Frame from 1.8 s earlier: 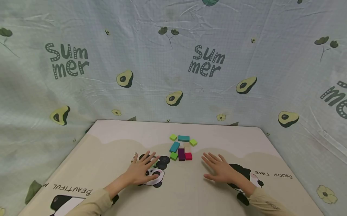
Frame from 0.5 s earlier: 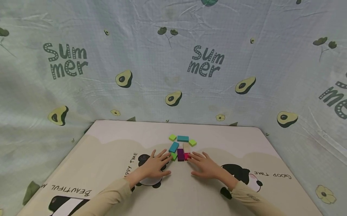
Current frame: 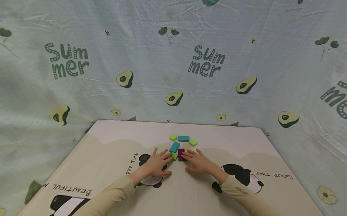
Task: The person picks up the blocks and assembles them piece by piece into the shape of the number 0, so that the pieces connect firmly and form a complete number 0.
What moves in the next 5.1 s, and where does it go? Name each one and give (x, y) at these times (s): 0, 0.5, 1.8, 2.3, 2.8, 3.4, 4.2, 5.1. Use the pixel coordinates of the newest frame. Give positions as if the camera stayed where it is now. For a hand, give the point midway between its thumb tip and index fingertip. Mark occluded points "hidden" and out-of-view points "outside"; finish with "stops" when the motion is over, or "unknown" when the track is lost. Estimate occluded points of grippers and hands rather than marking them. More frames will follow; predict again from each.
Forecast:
purple rectangular block: (181, 155) (181, 155) (182, 157) (183, 161) (187, 168) (189, 170) (188, 172) (188, 177)
right hand: (181, 162) (181, 159) (178, 158) (178, 161) (183, 169) (185, 172) (189, 173) (188, 179)

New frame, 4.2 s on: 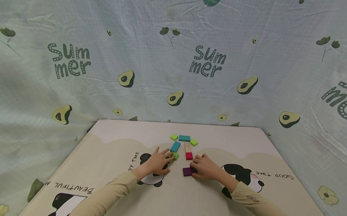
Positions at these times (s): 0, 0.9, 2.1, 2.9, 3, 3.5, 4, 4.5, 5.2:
green square block: (176, 156) (176, 156) (176, 156) (176, 158) (176, 158) (175, 159) (174, 162) (174, 166) (175, 170)
left hand: (171, 163) (171, 163) (171, 163) (174, 158) (174, 158) (174, 160) (173, 162) (173, 168) (174, 172)
right hand: (190, 172) (188, 178) (189, 181) stops

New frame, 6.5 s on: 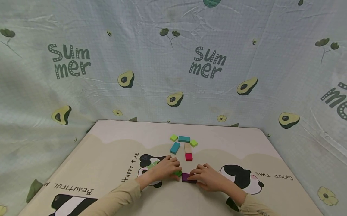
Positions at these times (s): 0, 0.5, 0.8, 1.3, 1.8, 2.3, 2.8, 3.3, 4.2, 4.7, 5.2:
red square block: (189, 157) (189, 157) (189, 157) (189, 157) (189, 157) (189, 157) (189, 157) (188, 158) (191, 160) (193, 160) (197, 162)
right hand: (189, 182) (190, 182) (192, 181) (192, 180) (191, 171) (189, 162) (187, 158) (186, 158) (187, 160) (189, 161) (193, 164)

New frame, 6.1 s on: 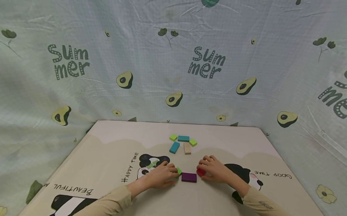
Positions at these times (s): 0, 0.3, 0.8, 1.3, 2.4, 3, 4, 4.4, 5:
natural wood rectangular block: (187, 148) (187, 148) (187, 148) (187, 148) (187, 148) (187, 148) (186, 150) (187, 152) (188, 155)
right hand: (197, 174) (197, 175) (197, 177) (197, 177) (194, 163) (188, 153) (183, 150) (184, 152) (184, 156)

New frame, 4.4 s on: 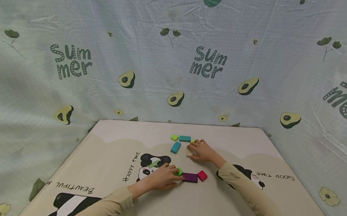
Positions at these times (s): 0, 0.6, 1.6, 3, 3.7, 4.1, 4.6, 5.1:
natural wood rectangular block: (189, 151) (190, 155) (201, 162) (204, 166) stops
right hand: (186, 152) (186, 155) (198, 162) (201, 167) stops

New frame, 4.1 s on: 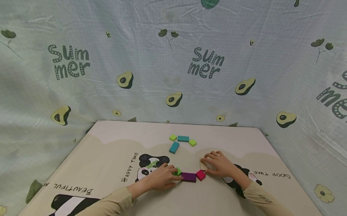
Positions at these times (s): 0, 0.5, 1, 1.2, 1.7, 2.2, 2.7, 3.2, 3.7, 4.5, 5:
teal rectangular block: (174, 148) (174, 148) (174, 148) (174, 148) (174, 148) (174, 148) (175, 148) (175, 148) (175, 150) (174, 154) (174, 158)
left hand: (178, 183) (177, 181) (176, 179) (176, 179) (174, 170) (171, 155) (174, 148) (173, 148) (172, 150) (173, 155) (173, 159)

